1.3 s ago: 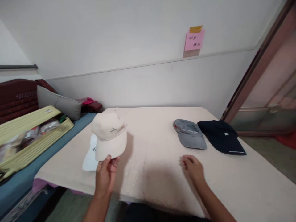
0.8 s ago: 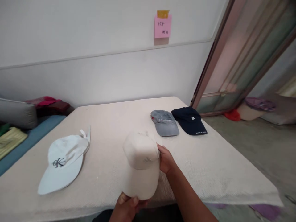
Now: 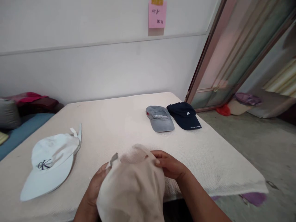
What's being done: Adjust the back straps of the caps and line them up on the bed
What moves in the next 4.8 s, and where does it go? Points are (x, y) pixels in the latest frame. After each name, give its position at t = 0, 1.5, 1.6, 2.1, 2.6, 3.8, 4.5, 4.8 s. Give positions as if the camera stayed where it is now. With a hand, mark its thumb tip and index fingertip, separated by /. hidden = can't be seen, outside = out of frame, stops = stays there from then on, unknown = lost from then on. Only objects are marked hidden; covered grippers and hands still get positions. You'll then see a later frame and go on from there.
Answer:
beige baseball cap: (132, 188) (145, 183) (145, 183) (146, 186) (144, 187) (143, 190) (143, 191) (144, 192)
right hand: (155, 163)/(146, 161) (163, 135)/(163, 136) (161, 136)/(161, 136) (152, 143)/(151, 146) (150, 142)/(150, 146) (145, 151)/(147, 156) (143, 153)/(144, 158) (143, 155)/(145, 159)

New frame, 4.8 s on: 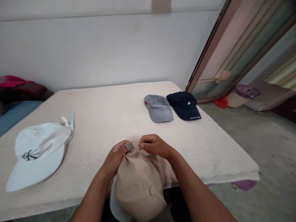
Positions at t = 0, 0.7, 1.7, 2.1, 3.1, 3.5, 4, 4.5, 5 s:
beige baseball cap: (140, 184) (140, 185) (140, 187) (141, 188) (140, 190) (141, 189) (140, 187) (140, 188) (141, 190)
left hand: (132, 145)/(132, 148) (133, 147)/(133, 150) (135, 148)/(136, 151) (136, 149)/(136, 153) (134, 147)/(140, 149) (138, 152)/(140, 148) (134, 148)/(135, 152) (134, 149)/(134, 149) (137, 152)/(137, 152)
right hand: (140, 146)/(142, 150) (142, 146)/(142, 148) (142, 147)/(142, 148) (141, 149)/(143, 150) (136, 147)/(134, 146) (136, 149)/(134, 147) (140, 148)/(139, 148) (141, 146)/(143, 147) (139, 148)/(142, 149)

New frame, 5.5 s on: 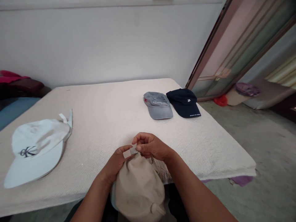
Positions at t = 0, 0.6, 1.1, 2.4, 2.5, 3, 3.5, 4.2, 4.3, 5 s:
beige baseball cap: (140, 188) (139, 187) (139, 188) (141, 188) (140, 188) (140, 190) (136, 181) (137, 167) (135, 166) (143, 154)
left hand: (137, 151)/(139, 150) (134, 150)/(135, 150) (134, 151)/(134, 151) (132, 150)/(138, 152) (130, 149)/(138, 151) (138, 154)/(142, 154) (122, 140)/(132, 145) (117, 136)/(127, 137) (114, 134)/(124, 135) (120, 135)/(127, 132)
right hand: (137, 147)/(136, 143) (141, 145)/(143, 148) (138, 147)/(141, 149) (137, 151)/(137, 148) (137, 152)/(137, 149) (137, 152)/(136, 150) (140, 150)/(139, 152) (155, 127)/(150, 132) (155, 131)/(151, 134) (166, 123)/(161, 125)

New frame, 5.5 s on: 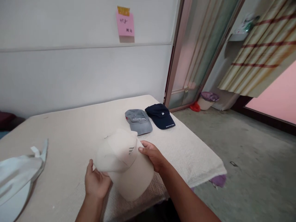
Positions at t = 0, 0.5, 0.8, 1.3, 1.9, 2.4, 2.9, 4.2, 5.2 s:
beige baseball cap: (125, 162) (112, 159) (99, 156) (108, 119) (114, 126) stops
white cap with CK logo: (16, 184) (16, 184) (16, 184) (16, 184) (16, 184) (16, 184) (16, 184) (11, 178) (113, 146)
left hand: (96, 160)/(102, 149) (100, 157)/(110, 154) (86, 157)/(94, 153) (90, 159)/(92, 156) (95, 159)/(94, 158) (89, 161)/(87, 161) (36, 195)/(28, 199) (13, 197)/(8, 198) (106, 179)/(107, 174)
right hand: (141, 148)/(136, 145) (127, 147)/(123, 146) (115, 154)/(111, 154) (117, 128)/(119, 128) (120, 131)/(124, 132) (121, 132)/(126, 132) unknown

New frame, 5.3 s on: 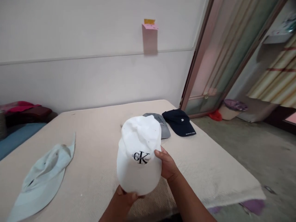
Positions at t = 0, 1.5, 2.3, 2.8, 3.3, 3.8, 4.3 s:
white cap with CK logo: (140, 153) (151, 188) (140, 186) (130, 196) (135, 206) (135, 203) (138, 210)
left hand: (135, 190)/(136, 180) (132, 195)/(131, 184) (115, 182)/(121, 181) (107, 183)/(113, 181) (123, 179)/(129, 172) (121, 171)/(124, 166) (127, 176)/(127, 175)
right hand: (155, 151)/(148, 142) (176, 180)/(165, 171) (159, 159)/(150, 158) (154, 169)/(144, 169) (149, 165)/(146, 174) (154, 155)/(148, 160) (149, 164)/(148, 163)

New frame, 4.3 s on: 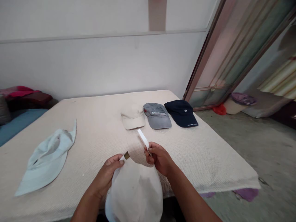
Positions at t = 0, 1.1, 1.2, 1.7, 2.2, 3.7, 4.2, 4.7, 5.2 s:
white cap with CK logo: (135, 190) (135, 195) (135, 195) (136, 195) (137, 198) (141, 202) (143, 205) (142, 207) (143, 203)
left hand: (126, 161)/(126, 159) (125, 161)/(126, 161) (125, 160)/(126, 161) (127, 159)/(127, 159) (128, 161)/(128, 165) (132, 165)/(134, 166) (138, 171)/(132, 169) (134, 167)/(131, 173) (130, 166)/(126, 171)
right hand: (148, 150)/(147, 150) (140, 156)/(142, 162) (139, 158)/(143, 163) (142, 162)/(144, 166) (140, 164)/(141, 164) (141, 164)/(137, 162) (141, 169)/(137, 165) (140, 171)/(136, 167) (142, 160)/(140, 158)

